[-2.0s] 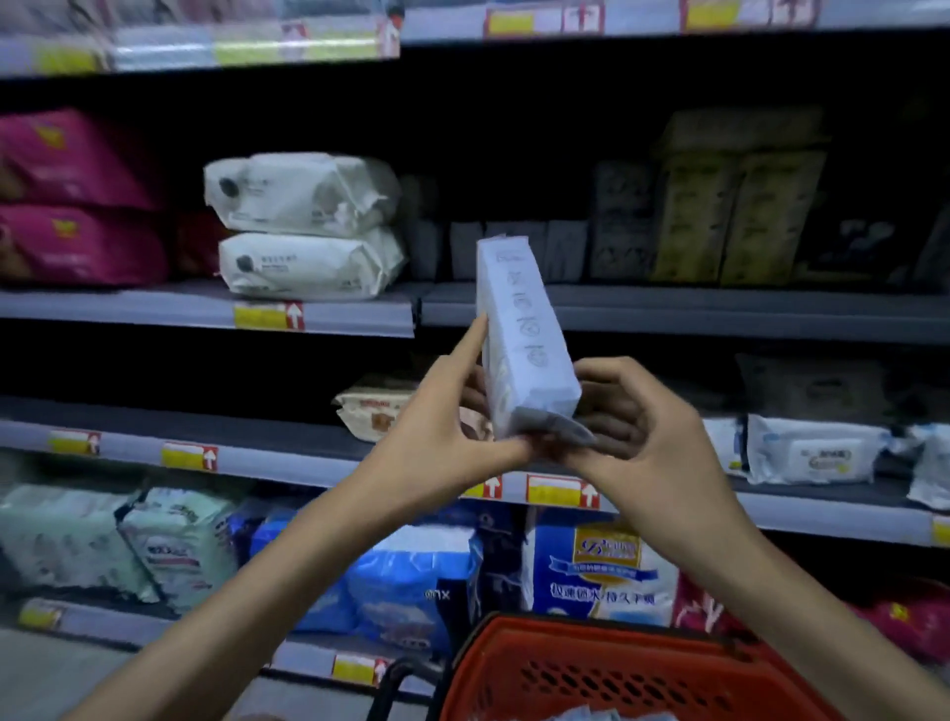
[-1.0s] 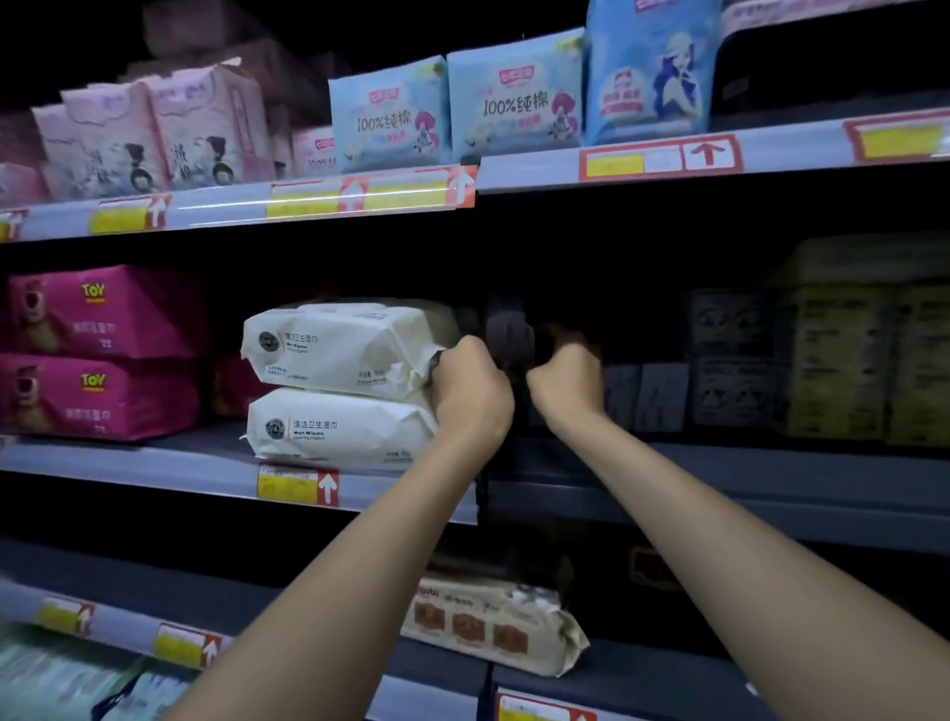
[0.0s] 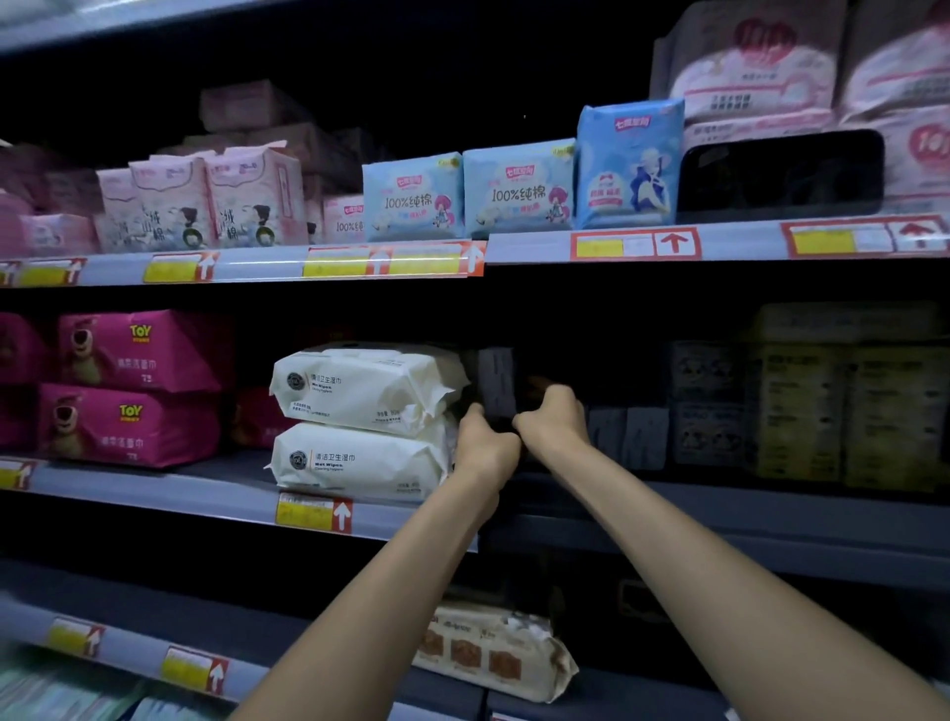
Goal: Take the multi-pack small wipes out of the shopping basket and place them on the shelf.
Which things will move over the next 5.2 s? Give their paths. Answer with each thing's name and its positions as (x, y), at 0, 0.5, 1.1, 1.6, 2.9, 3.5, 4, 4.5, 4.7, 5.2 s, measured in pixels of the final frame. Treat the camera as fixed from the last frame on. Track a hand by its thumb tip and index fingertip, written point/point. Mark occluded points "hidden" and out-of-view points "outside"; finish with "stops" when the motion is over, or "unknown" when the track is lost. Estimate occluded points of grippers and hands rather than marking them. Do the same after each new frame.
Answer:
left hand: (511, 446)/(489, 401) (532, 453)/(495, 404) (640, 642)/(597, 504) outside outside outside outside outside outside outside
right hand: (524, 420)/(534, 400) (547, 431)/(569, 379) (700, 637)/(701, 476) outside outside outside outside outside outside outside

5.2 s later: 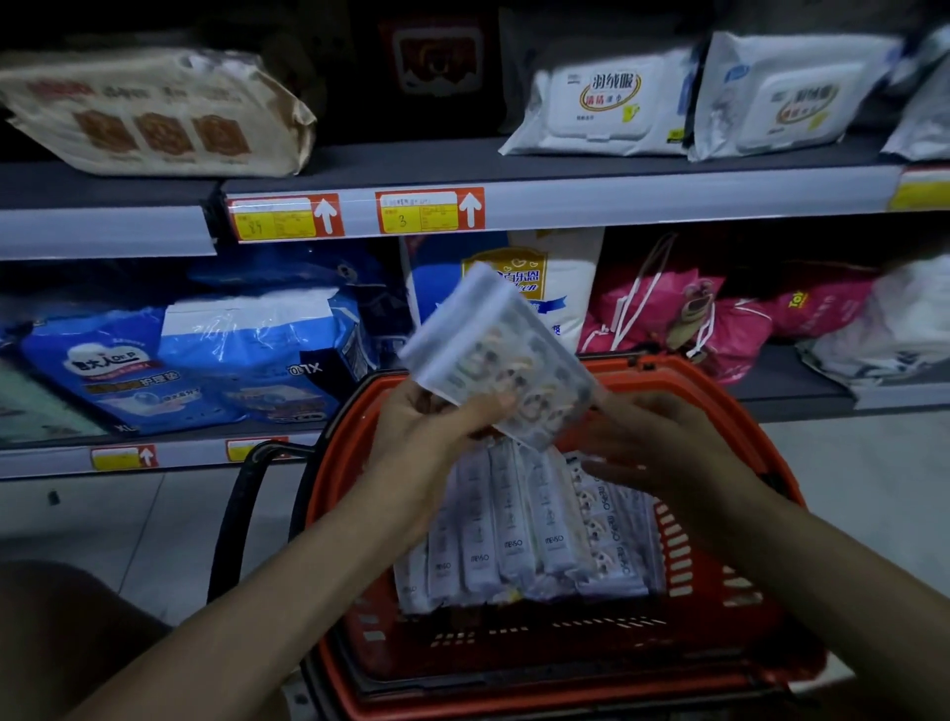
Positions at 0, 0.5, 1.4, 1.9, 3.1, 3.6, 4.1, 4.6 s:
pale blue multi-pack of small wipes: (500, 364) (594, 445) (439, 328) outside outside outside stops
left hand: (509, 401)/(497, 359) (500, 443)/(523, 365) (420, 308)/(453, 293) (350, 86)/outside outside outside outside (455, 267)/(421, 109)
right hand: (597, 386)/(588, 404) (592, 433)/(582, 388) (483, 479)/(467, 339) (479, 292)/(514, 10) outside outside outside (526, 299)/(570, 77)

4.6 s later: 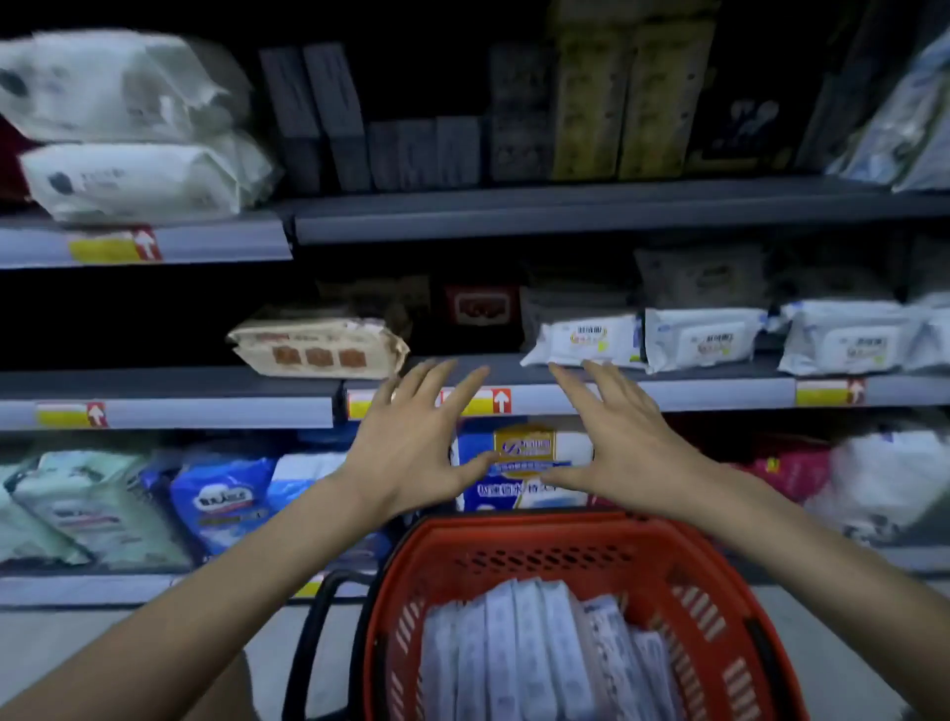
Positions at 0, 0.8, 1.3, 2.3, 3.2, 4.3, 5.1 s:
pale blue multi-pack of small wipes: (572, 651) (572, 651) (572, 651) (589, 651) (546, 584) (538, 529) (548, 499)
left hand: (496, 451)/(479, 367) outside/(551, 658) (595, 713)/(579, 638) (611, 676)/(608, 649) (539, 637)/(539, 585) (533, 562)/(523, 542) (457, 487)/(505, 493)
right hand: (535, 470)/(555, 357) (647, 708)/(624, 641) (656, 681)/(637, 635) (634, 645)/(630, 610) (538, 554)/(541, 569) (553, 535)/(553, 524) (611, 500)/(608, 463)

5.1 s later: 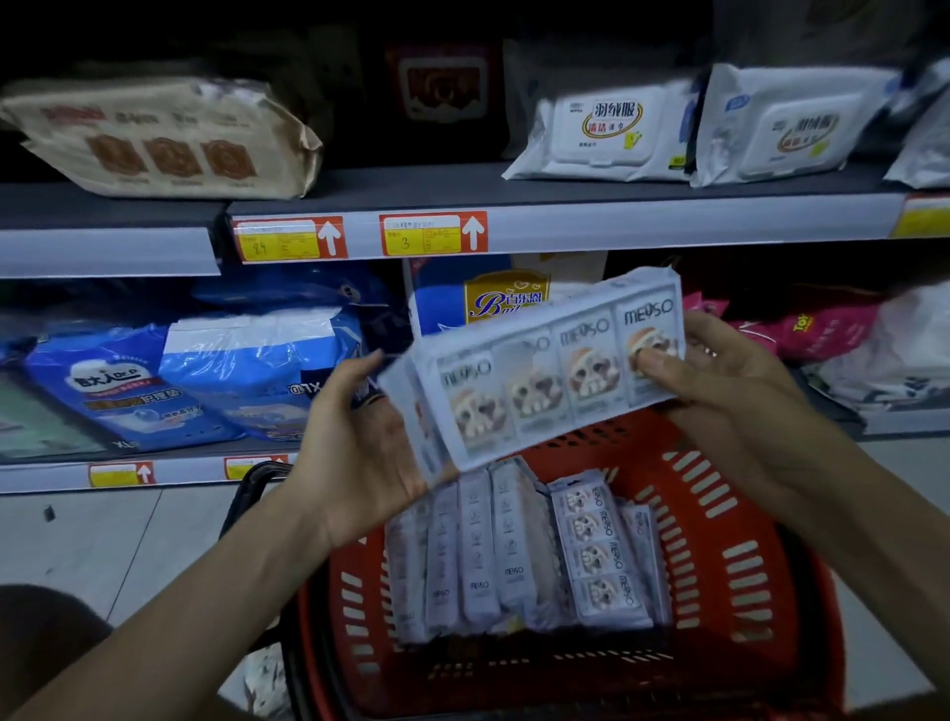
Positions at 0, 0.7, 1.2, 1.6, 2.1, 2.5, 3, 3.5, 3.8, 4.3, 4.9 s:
pale blue multi-pack of small wipes: (542, 372) (510, 400) (496, 323) (463, 173) hidden hidden outside outside outside outside hidden
left hand: (404, 357)/(477, 364) (476, 408)/(508, 419) (492, 380)/(460, 303) (490, 258)/(402, 189) outside outside outside outside outside (400, 103)/outside (525, 580)/(508, 504)
right hand: (646, 373)/(633, 317) (607, 353)/(549, 369) (551, 420)/(549, 384) (423, 465)/(508, 241) unknown

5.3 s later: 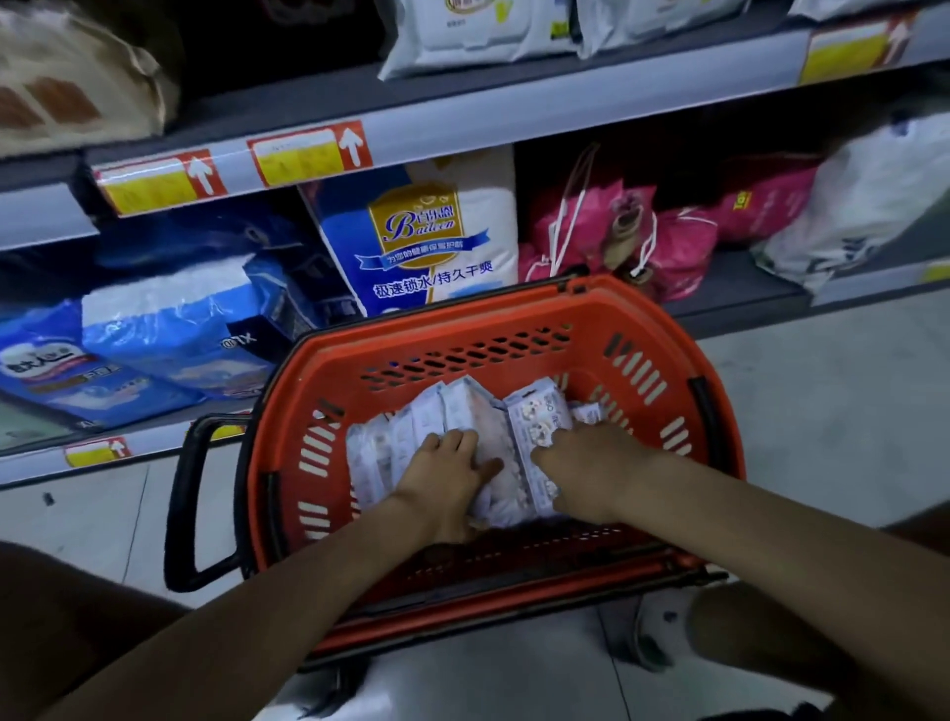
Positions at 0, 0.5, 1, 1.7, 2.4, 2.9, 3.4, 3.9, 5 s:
pale blue multi-pack of small wipes: (482, 446) (487, 444) (485, 427) (485, 386) (353, 323) (400, 331) (418, 355) (414, 327) hidden
left hand: (487, 520)/(498, 451) (462, 512)/(487, 467) (456, 473)/(484, 446) (470, 409)/(454, 356) (326, 309)/(369, 323) (348, 305)/(415, 309) (329, 318)/(408, 332) (354, 314)/(430, 324) unknown
right hand: (555, 486)/(541, 457) (585, 449)/(570, 440) (481, 409)/(506, 409) (469, 406)/(507, 359) (432, 402)/(418, 367) (420, 385)/(427, 315) (505, 349)/(480, 265) (504, 273)/(559, 199) unknown

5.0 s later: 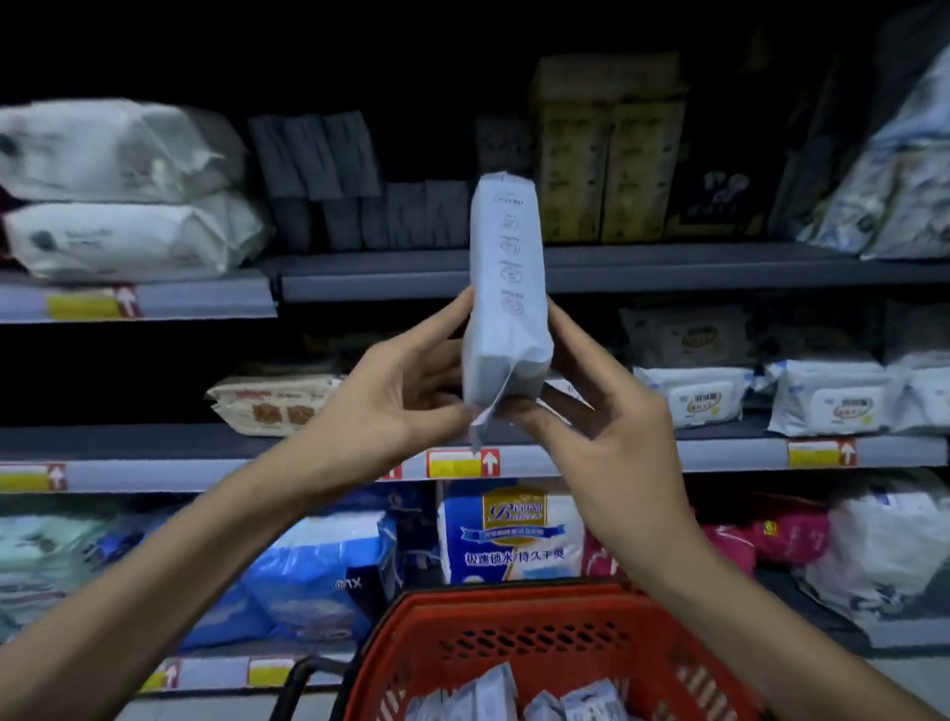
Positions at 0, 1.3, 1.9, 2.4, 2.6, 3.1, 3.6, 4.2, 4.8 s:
pale blue multi-pack of small wipes: (506, 297) (393, 151) (395, 149) (395, 149) (395, 149) hidden hidden hidden hidden
pale blue multi-pack of small wipes: (496, 694) (496, 694) (496, 694) (496, 694) (496, 694) (496, 694) outside (567, 649) (510, 610)
left hand: (486, 410)/(482, 296) (364, 184)/(368, 170) (404, 216)/(382, 161) (479, 398)/(468, 299) (508, 532)/(500, 436) outside/(494, 690) outside (507, 689)/(511, 663) (473, 580)/(521, 603)
right hand: (510, 409)/(542, 301) (414, 173)/(424, 169) (432, 202)/(472, 133) (502, 398)/(535, 283) (535, 547)/(550, 430) outside/(573, 697) outside/(592, 711) outside/(558, 701) (540, 715)/(511, 625)

